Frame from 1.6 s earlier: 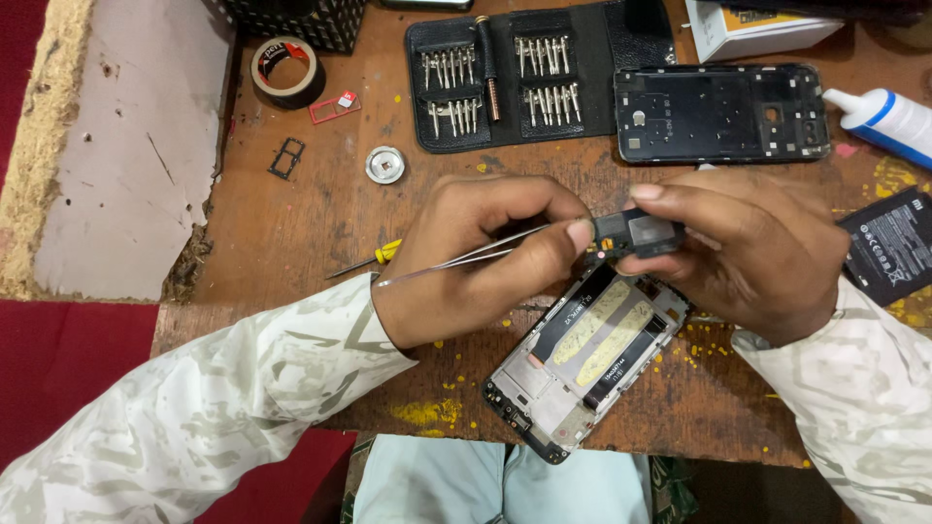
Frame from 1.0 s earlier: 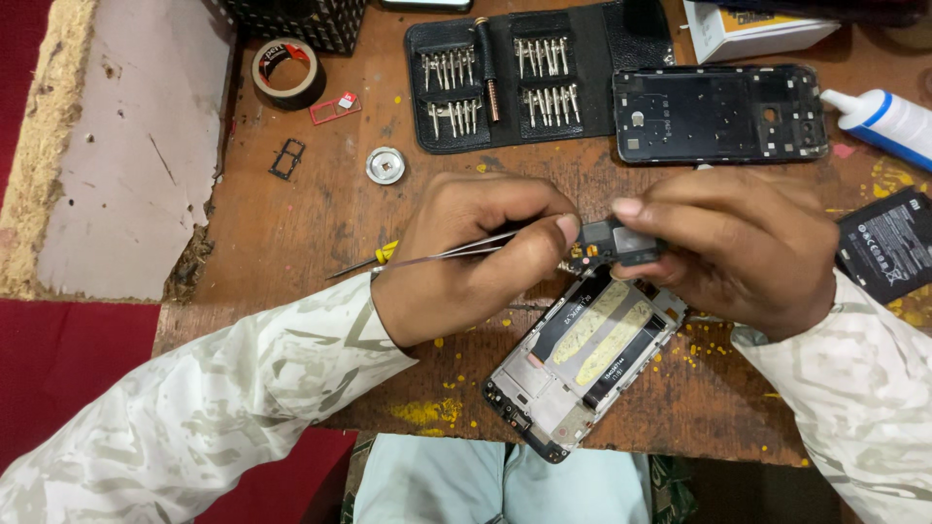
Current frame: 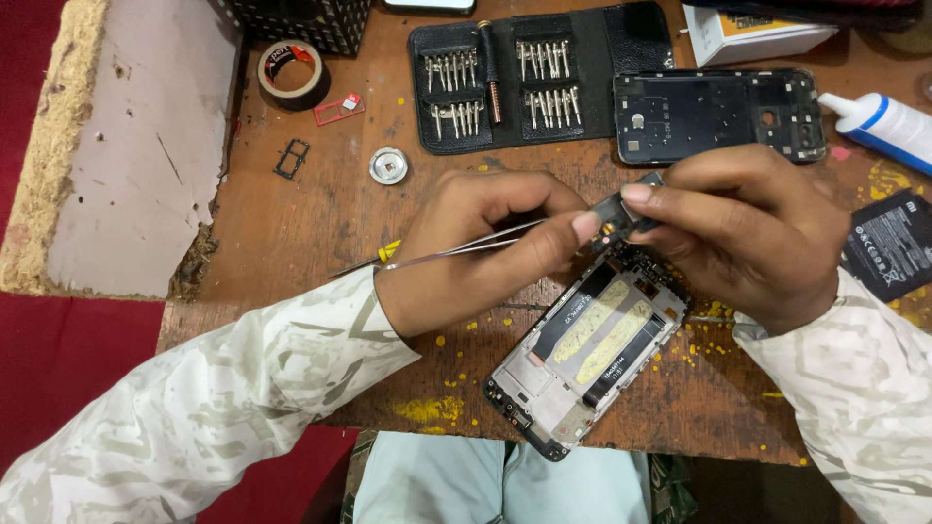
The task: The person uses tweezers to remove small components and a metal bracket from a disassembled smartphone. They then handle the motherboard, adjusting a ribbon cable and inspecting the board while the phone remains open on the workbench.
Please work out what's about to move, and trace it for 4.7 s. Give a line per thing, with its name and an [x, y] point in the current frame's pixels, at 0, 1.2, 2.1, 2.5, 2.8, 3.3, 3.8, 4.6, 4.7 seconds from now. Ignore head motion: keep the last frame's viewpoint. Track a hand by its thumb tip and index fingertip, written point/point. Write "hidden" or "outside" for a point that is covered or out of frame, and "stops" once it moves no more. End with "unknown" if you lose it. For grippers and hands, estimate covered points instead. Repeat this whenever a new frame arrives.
metal tweezers: [469, 246] [501, 236] [499, 266] [487, 249] [481, 249] [455, 229] [395, 220] [392, 374] [392, 372]
small black speaker module: [623, 213] [717, 168] [645, 195] stops
open smartphone chassis: [588, 351] [588, 351] [588, 351] [571, 357] [576, 320] [599, 293] [588, 293] [568, 296] [567, 295]
left hand: [584, 227]/[587, 243] [588, 201]/[573, 188] [595, 241]/[579, 218] [565, 219]/[551, 193] [560, 221]/[553, 200] [511, 187]/[540, 159] [443, 166]/[470, 159] [448, 358]/[443, 336] [443, 360]/[441, 339]
right hand: [630, 243]/[637, 195] [724, 183]/[713, 135] [688, 227]/[654, 168] [629, 434]/[540, 324] [604, 390]/[558, 274] [620, 362]/[583, 238] [595, 322]/[561, 245] [571, 380]/[532, 320] [569, 380]/[526, 321]

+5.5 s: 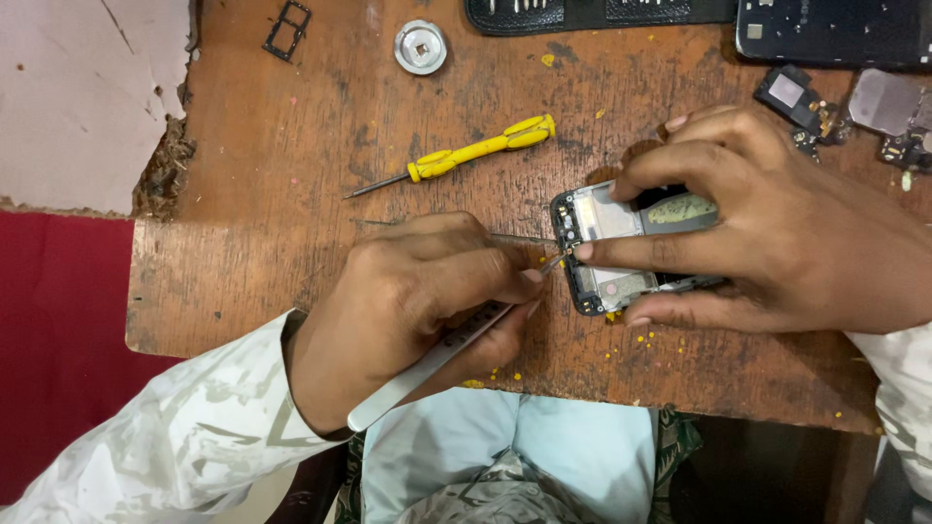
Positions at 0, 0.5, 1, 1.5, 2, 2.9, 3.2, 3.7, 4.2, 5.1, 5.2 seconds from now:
metal tweezers: [457, 339] [447, 323] [458, 324] [470, 351] [473, 346] [481, 350] [490, 359] [506, 367] stops
open smartphone chassis: [670, 236] [672, 236] [674, 235] [678, 233] [679, 237] [685, 240] [688, 238] [693, 237] [698, 237] [699, 236] [708, 235]
left hand: [510, 317]/[525, 285] [523, 318]/[512, 283] [525, 313]/[528, 278] [523, 328]/[534, 287] [539, 334]/[542, 293] [545, 335]/[549, 294] [531, 340]/[557, 290] [528, 360]/[555, 308] [530, 356]/[565, 299] stops

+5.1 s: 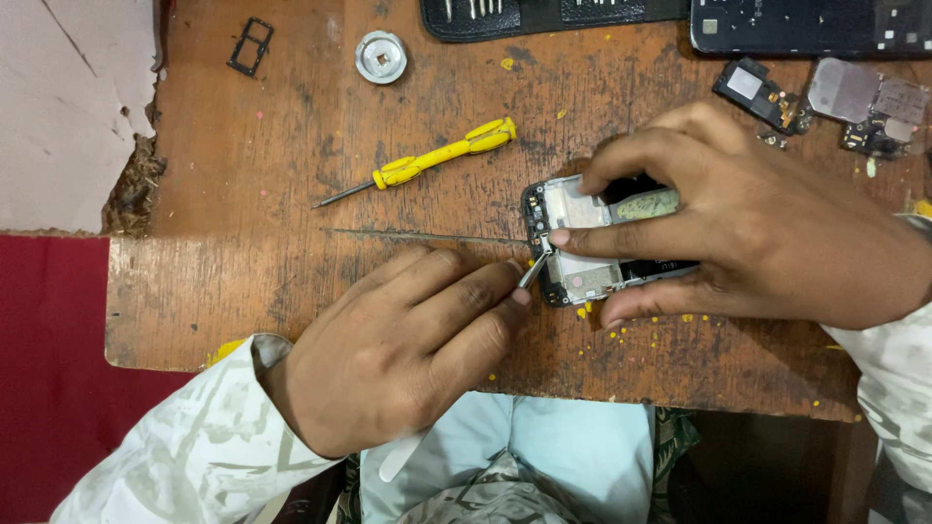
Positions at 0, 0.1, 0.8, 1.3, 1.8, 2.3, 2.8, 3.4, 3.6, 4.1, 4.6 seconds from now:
metal tweezers: [465, 362] [465, 363] [473, 368] [454, 347] [463, 311] [471, 292] [464, 291] [459, 286] [430, 257] [449, 175] [462, 201]
open smartphone chassis: [642, 231] [642, 231] [646, 232] [654, 236] [679, 259] [699, 274] [690, 271] [683, 273] [684, 275] [687, 264] [689, 266]
left hand: [486, 354]/[517, 295] [486, 353]/[518, 299] [493, 367]/[508, 317] [515, 332]/[520, 292] [533, 299]/[552, 254] [540, 285]/[550, 242] [530, 288]/[543, 250] [511, 288]/[511, 260] [507, 270]/[516, 240] [541, 225]/[535, 206] [545, 247]/[547, 227]
right hand: [624, 336]/[571, 258] [623, 336]/[571, 264] [625, 335]/[570, 257] [624, 338]/[568, 201] [612, 345]/[617, 186] [627, 281]/[625, 197] [630, 275]/[605, 212] [635, 266]/[602, 209] [628, 267]/[603, 207] [634, 273]/[622, 217] [636, 273]/[624, 223]

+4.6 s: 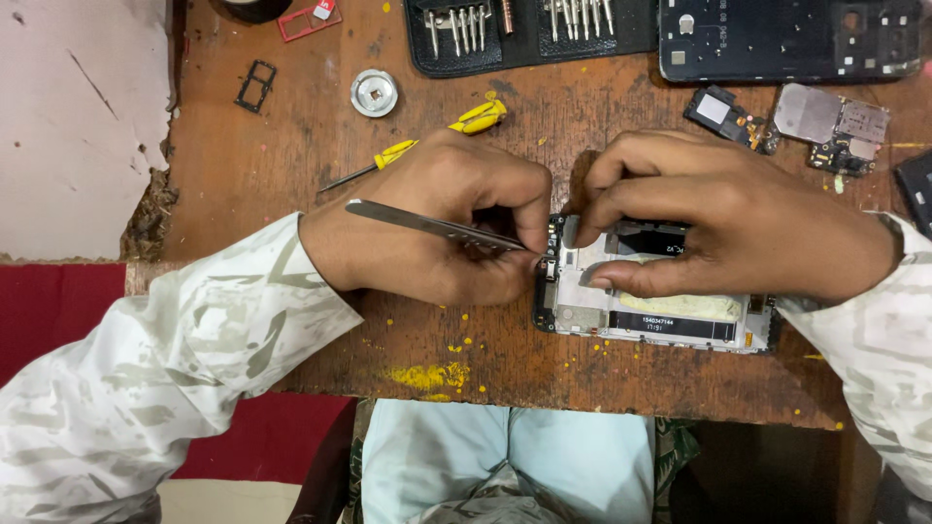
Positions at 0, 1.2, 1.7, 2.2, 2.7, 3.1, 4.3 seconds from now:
metal tweezers: [443, 227] [442, 232] [422, 217] [440, 240] [437, 234] [437, 230] [439, 242]
left hand: [519, 268]/[519, 249] [514, 276]/[511, 259] [516, 249]/[508, 224] [521, 258]/[512, 229] [518, 259]/[512, 227] [520, 259]/[513, 223] [520, 264]/[511, 232]
right hand: [608, 289]/[595, 243] [604, 294]/[597, 245] [605, 290]/[584, 233] [606, 290]/[577, 218] stops

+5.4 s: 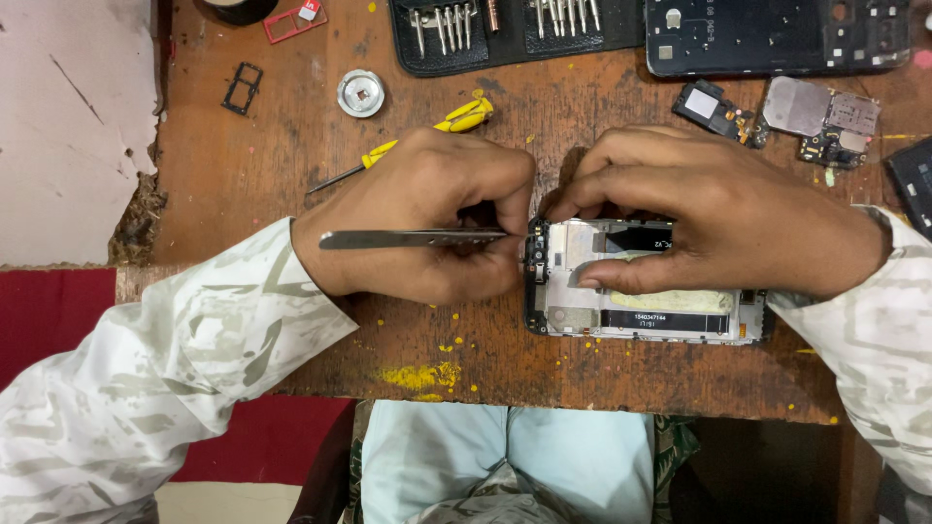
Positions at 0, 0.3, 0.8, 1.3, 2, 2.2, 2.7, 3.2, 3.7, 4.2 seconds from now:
metal tweezers: [422, 237] [422, 235] [420, 232] [421, 227] [430, 233] [416, 223] [418, 219] [449, 204] [517, 233] [505, 275]
open smartphone chassis: [647, 279] [647, 279] [647, 280] [648, 280] [647, 279] [647, 280] [654, 289] [719, 236] [691, 253] [676, 289]
left hand: [506, 261]/[500, 232] [507, 258]/[504, 228] [510, 260]/[500, 232] [510, 257]/[504, 228] [513, 267]/[503, 240] [509, 257]/[504, 231] [507, 246]/[507, 214] [584, 194]/[567, 157] [610, 201]/[579, 185] [604, 229]/[572, 204]
right hand: [592, 294]/[563, 221] [591, 290]/[565, 221] [593, 289]/[567, 218] [592, 289]/[566, 219] [594, 289]/[567, 217] [590, 291]/[564, 215] [595, 336]/[617, 190] [628, 181]/[639, 138] [648, 189]/[611, 138] [660, 222]/[611, 166]

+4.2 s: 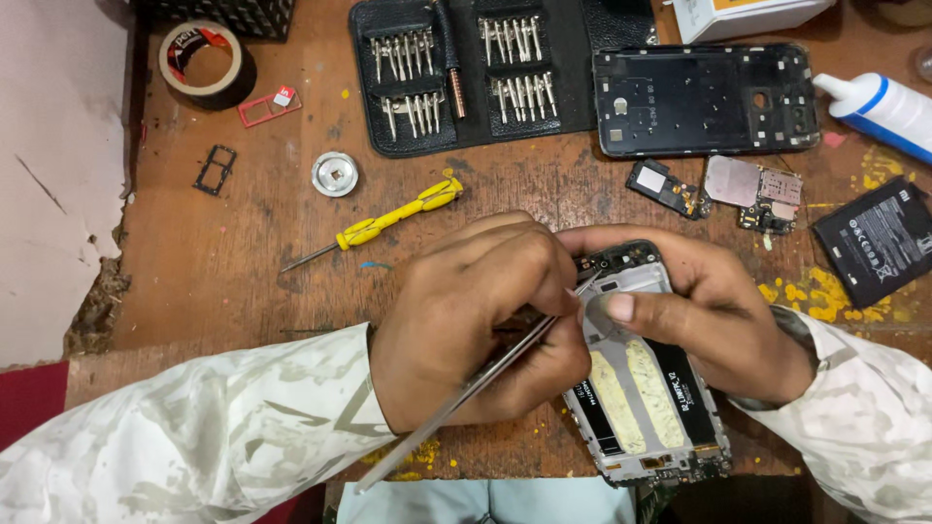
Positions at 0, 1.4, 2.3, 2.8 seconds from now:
metal tweezers: [481, 378] [478, 406] [480, 391] [482, 398]
open smartphone chassis: [641, 364] [687, 355] stops
right hand: [622, 303]/[574, 245] [626, 280]/[527, 263] [633, 270]/[533, 262] [643, 253]/[542, 253]

